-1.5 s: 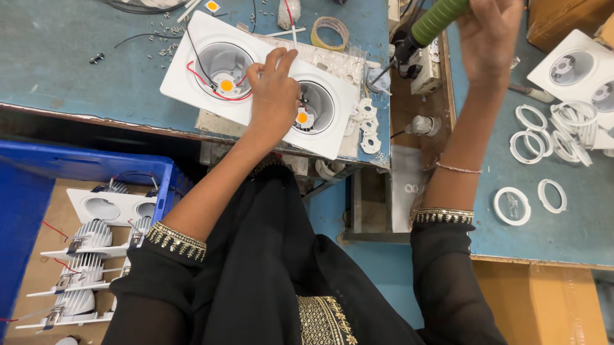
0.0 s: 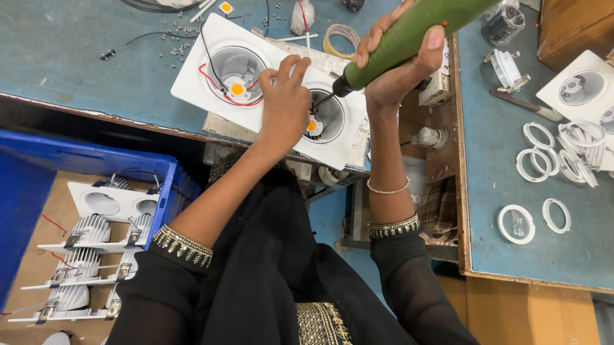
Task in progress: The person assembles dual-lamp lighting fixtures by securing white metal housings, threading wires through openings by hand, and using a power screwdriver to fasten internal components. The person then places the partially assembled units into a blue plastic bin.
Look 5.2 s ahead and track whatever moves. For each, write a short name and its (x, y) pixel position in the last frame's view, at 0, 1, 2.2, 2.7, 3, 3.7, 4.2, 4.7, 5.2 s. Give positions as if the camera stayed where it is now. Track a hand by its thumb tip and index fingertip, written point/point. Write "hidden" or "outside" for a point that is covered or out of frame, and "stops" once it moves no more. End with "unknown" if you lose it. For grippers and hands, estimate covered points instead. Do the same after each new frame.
green power screwdriver: (408, 40) (406, 41) (423, 51) (425, 51) (429, 55) (431, 49) (419, 47) (420, 47) (401, 48)
left hand: (302, 105)/(301, 104) (302, 109)/(301, 106) (301, 120)/(305, 120) (308, 122)/(306, 123) (307, 122)/(300, 123) (307, 120)/(302, 123) (307, 121)/(301, 123) stops
right hand: (445, 36)/(396, 18) (446, 39)/(398, 18) (476, 38)/(421, 24) (471, 42)/(420, 25) (479, 48)/(423, 32) (467, 53)/(422, 28) (451, 51)/(409, 26) (451, 50)/(413, 24) (427, 45)/(394, 24)

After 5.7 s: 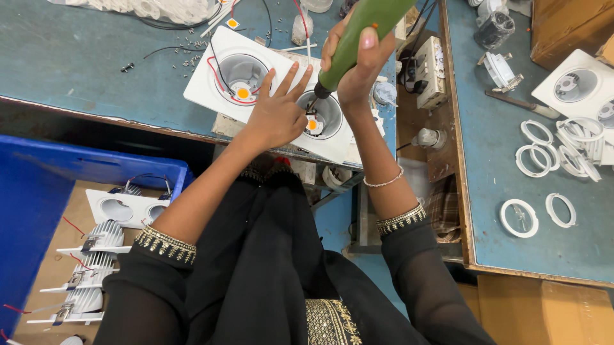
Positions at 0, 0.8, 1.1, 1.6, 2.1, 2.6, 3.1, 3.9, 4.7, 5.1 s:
white dual-lamp fixture with wires: (273, 96) (275, 93) (275, 92) (275, 96) (275, 95) (275, 93) (275, 94) (274, 98) (292, 93) (285, 101)
green power screwdriver: (357, 40) (360, 33) (350, 40) (381, 36) (380, 33) (361, 26) (453, 48) (442, 48) stops
left hand: (303, 119)/(294, 125) (306, 122)/(292, 125) (308, 122)/(294, 122) (304, 125)/(294, 127) (306, 126)/(294, 125) (305, 124)/(295, 125) (293, 110)/(309, 97) (221, 88)/(220, 85) (260, 140)/(251, 115) (253, 141)/(229, 101)
right hand: (370, 33)/(346, 27) (361, 36)/(337, 33) (365, 28)/(340, 27) (402, 24)/(372, 20) (392, 32)/(364, 26) (380, 13)/(352, 12) (530, 30)/(445, 30) (329, 126)/(327, 127) (356, 113)/(352, 113) (348, 106)/(345, 104)

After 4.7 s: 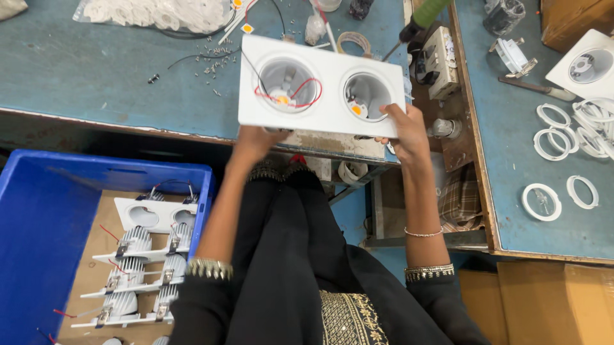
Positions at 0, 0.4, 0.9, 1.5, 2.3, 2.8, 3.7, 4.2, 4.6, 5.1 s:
white dual-lamp fixture with wires: (323, 88) (316, 97) (304, 98) (308, 100) stops
left hand: (287, 136)/(276, 112) (282, 138)/(257, 100) (249, 91)/(268, 91) (232, 81)/(227, 73) (286, 97)/(286, 98) (274, 84)/(271, 84) (255, 87)/(265, 78) (253, 87)/(261, 77) stops
right hand: (384, 105)/(378, 105) (372, 99)/(367, 98) (306, 120)/(301, 105) (306, 58)/(297, 73) (291, 100)/(302, 105) (291, 88)/(292, 87) (291, 108)/(295, 107) (282, 107)/(289, 108) (284, 105)/(286, 104) (285, 102)/(292, 99)

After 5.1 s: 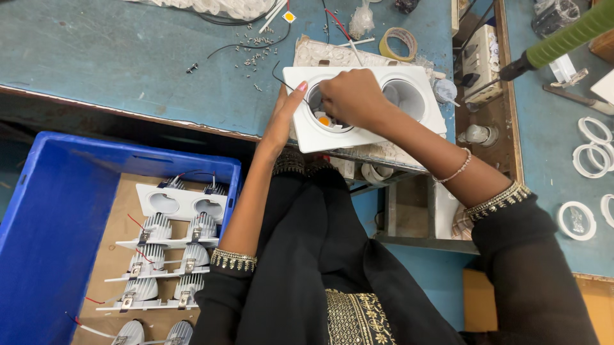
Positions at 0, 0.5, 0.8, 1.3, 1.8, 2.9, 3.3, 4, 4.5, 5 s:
white dual-lamp fixture with wires: (365, 105) (366, 105) (367, 107) (359, 104) (347, 101) (360, 105) (355, 103) (357, 107) (359, 104) (359, 98)
left hand: (300, 86)/(302, 72) (295, 82)/(282, 65) (305, 52)/(313, 58) (297, 74)/(303, 69) (296, 83)/(301, 68) (295, 88)/(298, 71) (289, 88)/(293, 71) (291, 90)/(296, 74) (299, 107)/(301, 96) (296, 112)/(290, 97)
right hand: (328, 102)/(335, 99) (319, 86)/(318, 68) (334, 36)/(314, 24) (342, 96)/(340, 105) (327, 100)/(335, 100) (325, 105)/(310, 60) (324, 105)/(313, 63) (324, 101)/(316, 62) (406, 136)/(386, 150) (361, 182)/(360, 183)

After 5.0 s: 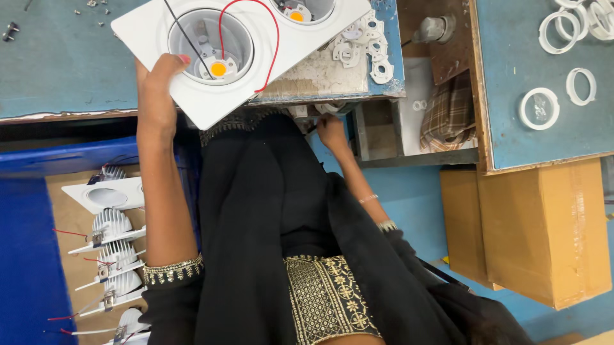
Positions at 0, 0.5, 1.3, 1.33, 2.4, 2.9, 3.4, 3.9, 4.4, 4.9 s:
left hand: (179, 60)/(171, 38) (174, 59)/(181, 44) (188, 51)/(194, 33) (188, 51)/(194, 33) (188, 52)/(182, 27) (184, 49)/(178, 24) (193, 52)/(193, 35) (191, 49)/(189, 27) (183, 48)/(187, 32) (182, 47)/(181, 27)
right hand: (317, 121)/(317, 122) (322, 77)/(325, 77) (319, 100)/(325, 97) (319, 102)/(325, 99) (229, 45)/(241, 47) (219, 53)/(231, 56) (228, 53)/(236, 55) (219, 44)/(236, 49) (216, 44)/(240, 48) (203, 46)/(227, 45)

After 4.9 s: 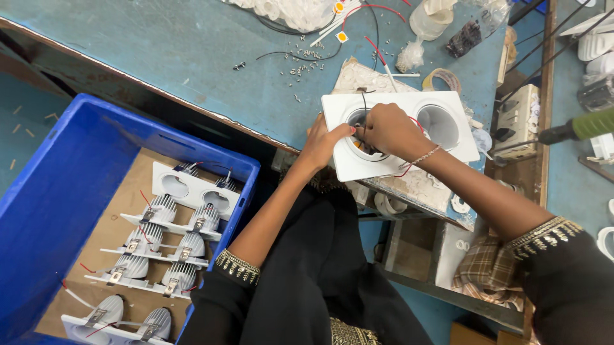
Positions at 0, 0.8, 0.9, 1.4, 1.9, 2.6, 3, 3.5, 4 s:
small thin black tool: (359, 127) (364, 127) (361, 128) (362, 129) (356, 131) (373, 125) (363, 136) (363, 136) (354, 134)
left hand: (349, 129)/(347, 117) (344, 128)/(345, 120) (343, 128)/(345, 118) (346, 129)/(342, 117) (345, 129)/(343, 117) (348, 134)/(342, 114) (344, 130)/(333, 108) (343, 127)/(338, 105) (342, 127)/(338, 103)
right hand: (355, 132)/(369, 138) (378, 131)/(380, 128) (376, 132)/(378, 132) (369, 137)/(381, 140) (368, 137)/(375, 140) (378, 132)/(368, 127) (370, 140)/(360, 134) (370, 141)/(359, 133) (359, 134)/(362, 133)

